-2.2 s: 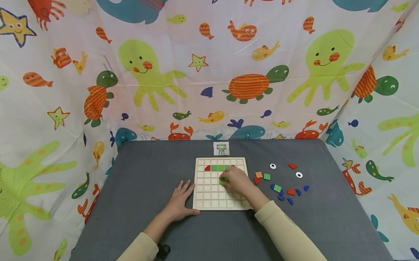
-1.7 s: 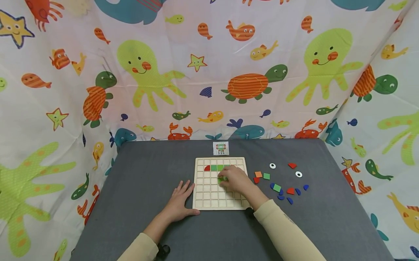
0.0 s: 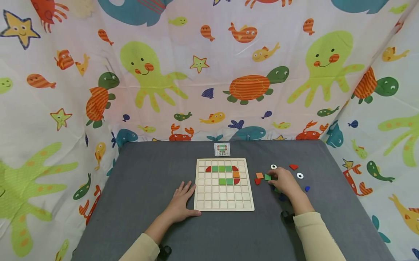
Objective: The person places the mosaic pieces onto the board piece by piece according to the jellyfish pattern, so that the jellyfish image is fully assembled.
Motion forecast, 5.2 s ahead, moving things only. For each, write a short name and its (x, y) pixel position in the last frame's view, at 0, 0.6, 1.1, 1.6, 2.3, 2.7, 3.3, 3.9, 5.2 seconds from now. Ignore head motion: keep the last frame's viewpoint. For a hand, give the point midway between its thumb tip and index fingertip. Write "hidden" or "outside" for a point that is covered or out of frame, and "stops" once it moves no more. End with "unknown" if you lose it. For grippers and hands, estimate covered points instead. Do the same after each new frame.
green square tile: (268, 177) (265, 175) (250, 172) (231, 174) (215, 180) stops
right hand: (268, 178) (266, 175) (251, 172) (233, 174) (218, 180) (217, 181) (225, 179) (247, 177) (256, 181)

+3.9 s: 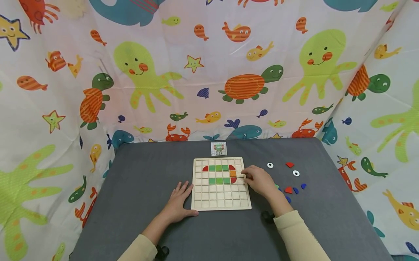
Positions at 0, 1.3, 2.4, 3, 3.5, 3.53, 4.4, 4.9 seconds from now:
red quarter-circle tile: hidden (254, 180) (256, 182) (250, 176) (236, 175) (235, 175) (210, 176) (205, 180)
right hand: (244, 176) (253, 180) (256, 183) (251, 177) (237, 176) (236, 176) (211, 178) (206, 181)

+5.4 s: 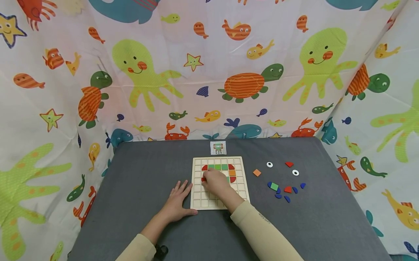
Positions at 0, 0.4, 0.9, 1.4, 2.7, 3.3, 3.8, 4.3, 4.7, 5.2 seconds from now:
orange square tile: (257, 173) (257, 173) (257, 173) hidden (245, 166) (225, 167) (210, 170) (204, 173) stops
right hand: (205, 181) (204, 178) (219, 168) (247, 165) (245, 166) (224, 167) (210, 171) (205, 172) stops

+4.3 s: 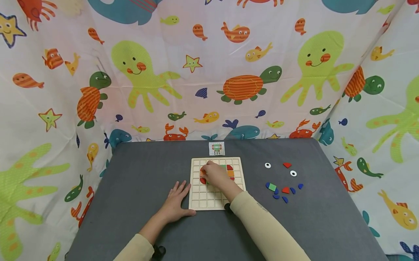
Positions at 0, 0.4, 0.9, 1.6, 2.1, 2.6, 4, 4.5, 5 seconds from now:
white eye disc: (293, 173) (293, 173) (293, 173) (293, 173) (293, 173) hidden (289, 170) (275, 166) (256, 167)
right hand: (204, 173) (203, 173) (203, 173) (222, 163) (246, 160) (273, 163) (288, 170) (274, 166) (255, 167)

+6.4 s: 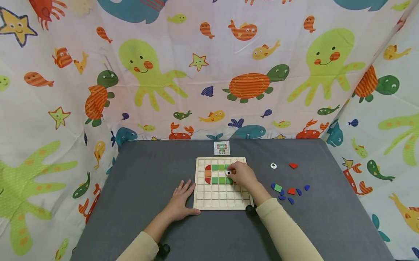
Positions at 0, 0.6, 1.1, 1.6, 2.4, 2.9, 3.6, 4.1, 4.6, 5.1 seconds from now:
white eye disc: (274, 166) (274, 166) (274, 166) (274, 166) (273, 166) (272, 167) (256, 163) (244, 162) (229, 165) (218, 170)
right hand: (228, 173) (228, 173) (232, 169) (249, 163) (273, 164) (272, 166) (256, 163) (244, 162) (229, 165) (218, 170)

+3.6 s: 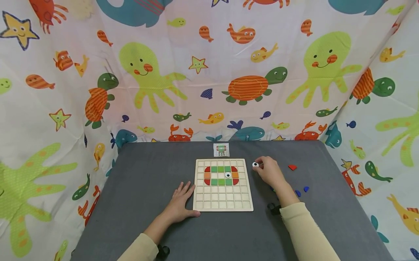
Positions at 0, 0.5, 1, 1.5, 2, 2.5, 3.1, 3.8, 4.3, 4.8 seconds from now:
white eye disc: (255, 165) (243, 163) (228, 166) (217, 171) (214, 175) stops
right hand: (255, 165) (243, 163) (228, 167) (217, 172) (214, 175) (213, 175) (215, 173) (238, 172) (260, 176) (276, 185)

